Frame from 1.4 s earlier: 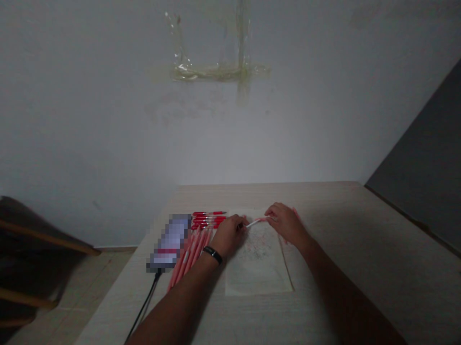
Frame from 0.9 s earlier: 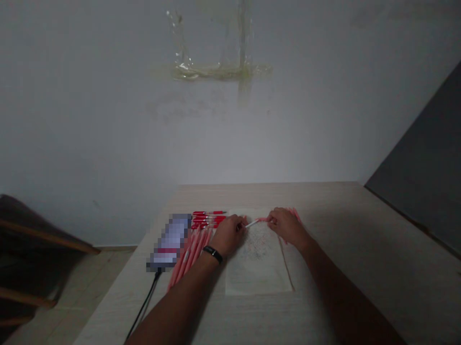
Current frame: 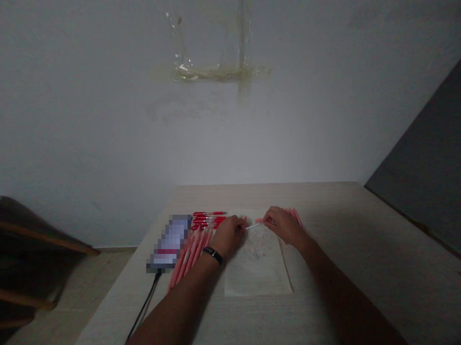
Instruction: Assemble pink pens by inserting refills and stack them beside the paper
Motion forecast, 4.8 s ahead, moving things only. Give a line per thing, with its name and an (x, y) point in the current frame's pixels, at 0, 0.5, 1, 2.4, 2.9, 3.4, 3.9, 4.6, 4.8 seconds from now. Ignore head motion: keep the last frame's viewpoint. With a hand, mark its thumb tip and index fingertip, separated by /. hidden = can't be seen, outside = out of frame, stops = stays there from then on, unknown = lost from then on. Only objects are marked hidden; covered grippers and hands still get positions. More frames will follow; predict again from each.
pink pen: (262, 220) (261, 221) (263, 223) (266, 218) (267, 219) (267, 219) (258, 227) (253, 229) (254, 228)
left hand: (246, 225)/(248, 230) (246, 226)/(249, 230) (243, 226)/(246, 228) (240, 226)/(244, 227) (240, 225)/(244, 227) (240, 226)/(244, 227) (246, 230)/(251, 227) (245, 216)/(251, 210) (235, 209)/(243, 204)
right hand: (265, 222)/(266, 223) (262, 225)/(260, 225) (266, 224)/(266, 223) (270, 219)/(268, 220) (270, 220)/(268, 221) (268, 221)/(267, 221) (258, 230)/(260, 228) (255, 233)/(251, 232) (260, 231)/(251, 228)

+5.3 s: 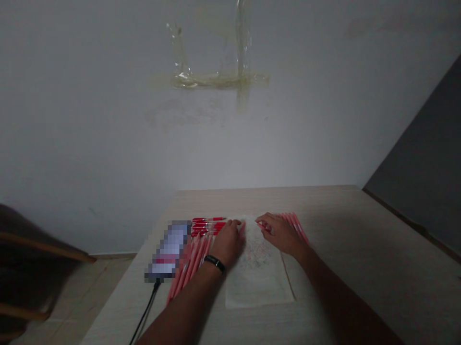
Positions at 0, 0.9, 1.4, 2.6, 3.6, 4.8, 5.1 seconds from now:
pink pen: (262, 225) (255, 224) (252, 227) (255, 226) (256, 227) (248, 223) (248, 224)
right hand: (266, 229)/(257, 224) (270, 225)/(260, 223) (261, 227)/(256, 221) (263, 226)/(265, 225) (264, 223)/(269, 230) (261, 231)/(261, 229) (261, 231)/(261, 231)

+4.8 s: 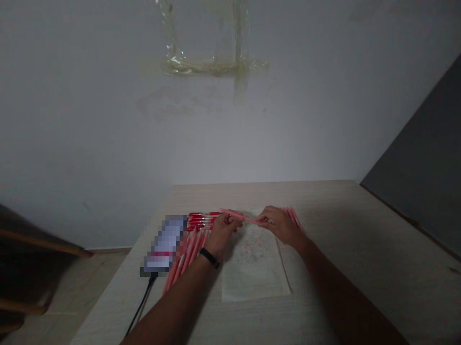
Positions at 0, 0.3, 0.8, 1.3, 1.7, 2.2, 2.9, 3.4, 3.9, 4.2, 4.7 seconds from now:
pink pen: (245, 218) (245, 218) (244, 217) (244, 217) (243, 217) (249, 214) (267, 212) (258, 219) (260, 216) (263, 209) (245, 215)
left hand: (243, 220)/(243, 218) (244, 222)/(243, 219) (243, 220)/(242, 218) (243, 219)/(241, 218) (244, 219)/(242, 218) (237, 213)/(235, 212) (245, 242)/(249, 224) (243, 241)/(248, 221) (244, 241)/(247, 221) (246, 237)/(247, 221) (244, 216)/(246, 215)
right hand: (258, 225)/(257, 224) (258, 225)/(258, 225) (257, 225)/(257, 225) (258, 226)/(256, 225) (257, 226)/(257, 226) (263, 216)/(264, 217) (270, 207)/(269, 213) (261, 214)/(261, 219) (263, 213)/(263, 217) (269, 207)/(268, 209) (252, 222)/(256, 221)

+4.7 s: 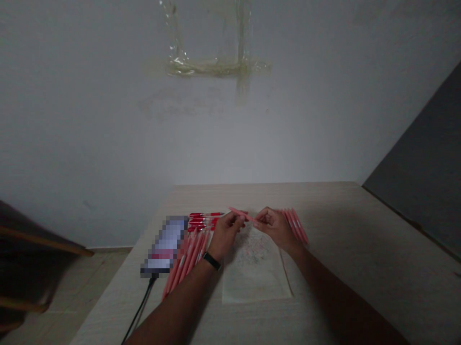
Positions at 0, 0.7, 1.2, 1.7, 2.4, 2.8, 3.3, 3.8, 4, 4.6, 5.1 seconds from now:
pink pen: (246, 217) (242, 217) (241, 215) (241, 214) (261, 212) (299, 217) (304, 226) stops
left hand: (246, 217)/(248, 216) (237, 211)/(240, 213) (237, 211)/(240, 213) (237, 211)/(239, 212) (247, 231)/(248, 221) (244, 231)/(247, 223) (243, 232)/(245, 224) (244, 232)/(245, 224) (244, 232)/(245, 224) (244, 233)/(245, 224) (237, 233)/(238, 227)
right hand: (254, 224)/(257, 222) (255, 227)/(256, 228) (257, 225)/(257, 227) (259, 226)/(255, 224) (268, 221)/(268, 222) (307, 224)/(307, 226) (313, 232)/(312, 234) (309, 228)/(309, 228) (308, 229)/(308, 228) (309, 226)/(308, 226) (283, 222)/(285, 227)

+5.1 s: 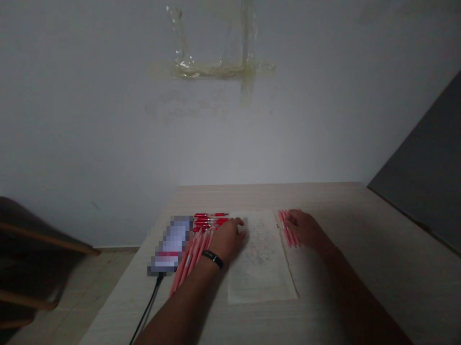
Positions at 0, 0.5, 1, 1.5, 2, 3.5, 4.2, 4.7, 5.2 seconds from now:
pink pen: (209, 241) (209, 241) (206, 260) (227, 253) (251, 224) (255, 225) stops
left hand: (242, 233)/(243, 227) (211, 228)/(210, 228) (215, 238)/(218, 234) (235, 220)/(232, 225) (239, 214)/(236, 217) (249, 228)/(251, 231) stops
right hand: (288, 223)/(290, 227) (260, 226)/(259, 229) (265, 229)/(265, 232) (265, 227)/(265, 231) (262, 227)/(262, 230) (265, 222)/(266, 231) (262, 224)/(261, 223) (264, 224)/(262, 224) (265, 235)/(260, 220)

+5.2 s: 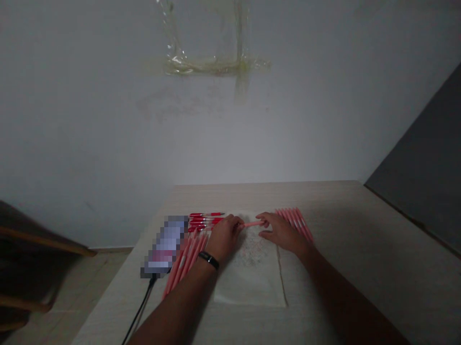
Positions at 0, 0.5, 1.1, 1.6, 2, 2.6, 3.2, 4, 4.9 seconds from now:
pink pen: (252, 223) (251, 225) (251, 227) (254, 229) (252, 228) (250, 231) (249, 229) (262, 222) (262, 225)
right hand: (262, 235)/(256, 220) (262, 237)/(256, 222) (260, 225)/(259, 229) (255, 229)/(257, 230) (258, 230)/(258, 229) (256, 235)/(254, 231) (260, 233)/(251, 232) (269, 227)/(259, 224) (267, 229)/(259, 226)

